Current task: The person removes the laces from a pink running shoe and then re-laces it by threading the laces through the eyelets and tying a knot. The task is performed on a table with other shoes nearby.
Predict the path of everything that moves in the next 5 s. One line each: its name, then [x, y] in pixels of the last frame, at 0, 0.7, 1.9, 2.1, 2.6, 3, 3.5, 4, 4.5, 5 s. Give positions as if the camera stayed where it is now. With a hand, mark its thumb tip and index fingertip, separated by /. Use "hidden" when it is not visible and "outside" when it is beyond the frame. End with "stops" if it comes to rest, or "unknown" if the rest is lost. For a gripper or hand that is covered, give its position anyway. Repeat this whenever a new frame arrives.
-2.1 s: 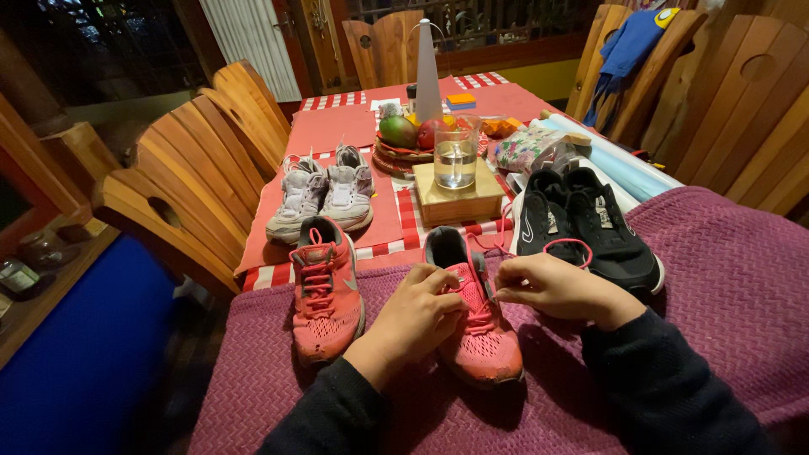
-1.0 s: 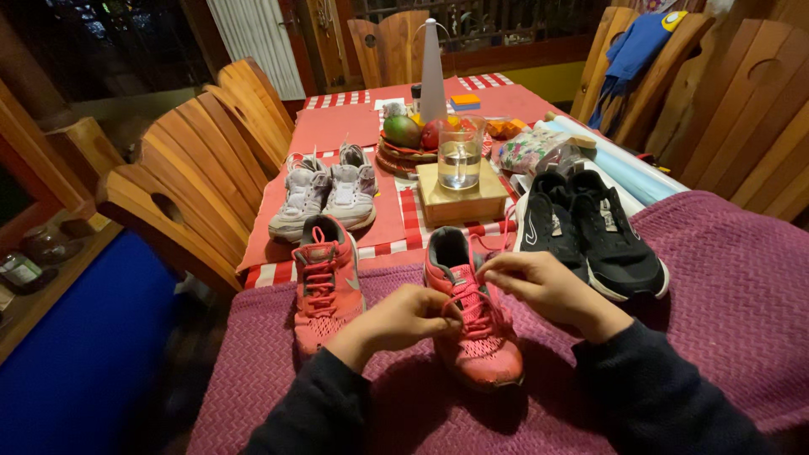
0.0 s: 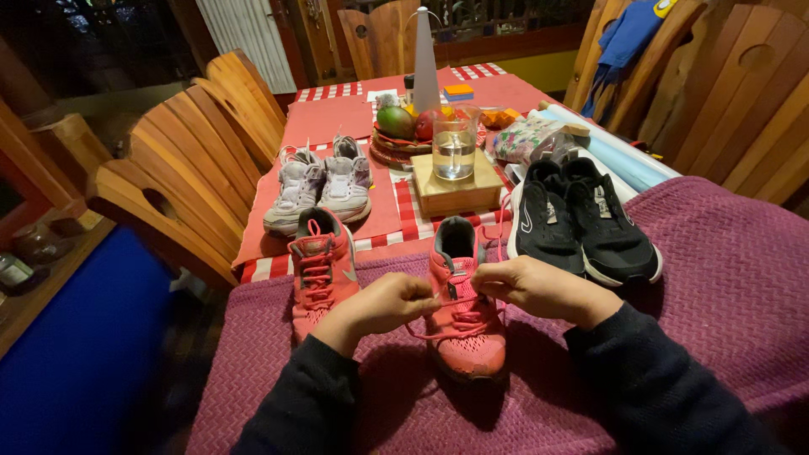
pink shoelace: [455, 303] [455, 298] [440, 276] [418, 269] [398, 256] [373, 260] [354, 268] [326, 276] [448, 308] [457, 306]
left hand: [438, 306]/[429, 308] [436, 292]/[436, 301] [375, 244]/[385, 258] [313, 215]/[326, 234] [287, 223]/[301, 206] [246, 221]/[245, 209] [202, 231]/[190, 231] [138, 245]/[117, 251] [414, 255]/[416, 270] [443, 301]/[439, 304]
right hand: [483, 291]/[474, 286] [484, 293]/[479, 287] [496, 295]/[491, 292] [490, 293]/[483, 290] [485, 300]/[481, 295] [485, 302]/[481, 296] [486, 303]/[480, 295] [480, 302]/[479, 296] [474, 307]/[470, 293] [466, 301]/[464, 294]

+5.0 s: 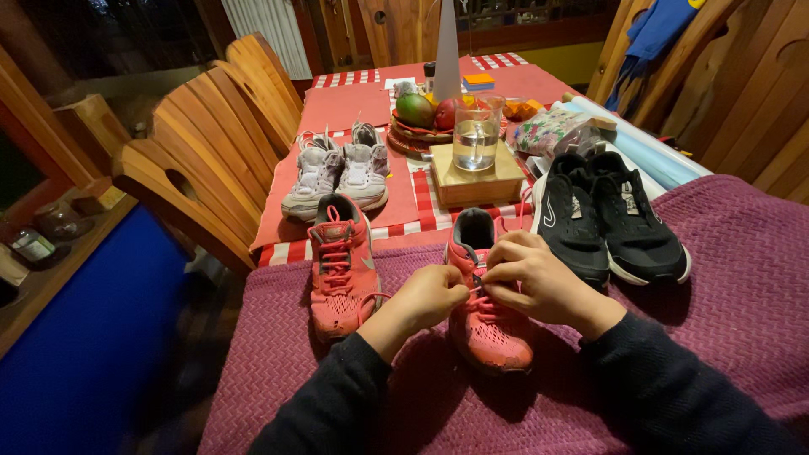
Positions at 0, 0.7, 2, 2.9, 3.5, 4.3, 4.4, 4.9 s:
pink shoelace: [478, 298] [482, 294] [544, 242] [513, 264] [492, 258] [494, 262] [494, 262] [504, 254]
left hand: [463, 292]/[458, 296] [477, 290]/[470, 294] [474, 268]/[466, 282] [470, 287]/[473, 279] [472, 294]/[477, 282] [472, 290]/[473, 282] [475, 288]/[472, 280] [496, 306]/[486, 241]
right hand: [489, 293]/[487, 286] [485, 301]/[481, 288] [682, 173]/[673, 168] [523, 258]/[523, 242] [494, 242]/[496, 237] [502, 237]/[508, 235] stops

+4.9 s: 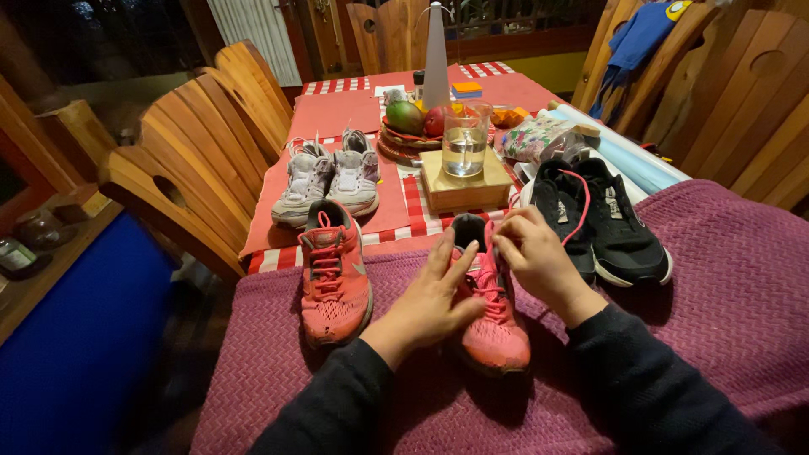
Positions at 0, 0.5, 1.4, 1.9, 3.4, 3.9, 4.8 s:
pink shoelace: [490, 258] [491, 260] [482, 278] [480, 280] [484, 270] [488, 261] [490, 252]
left hand: [484, 310]/[473, 245] [498, 350]/[463, 245] [461, 287]/[462, 249] [456, 281]/[456, 246] [466, 292]/[474, 275] [470, 293]/[476, 280] [470, 287]/[481, 269]
right hand: [493, 238]/[498, 235] [507, 237]/[508, 228] [482, 282]/[477, 274] [472, 303]/[481, 294] [487, 248]/[488, 238] [497, 237]/[484, 238] [503, 227]/[499, 223]

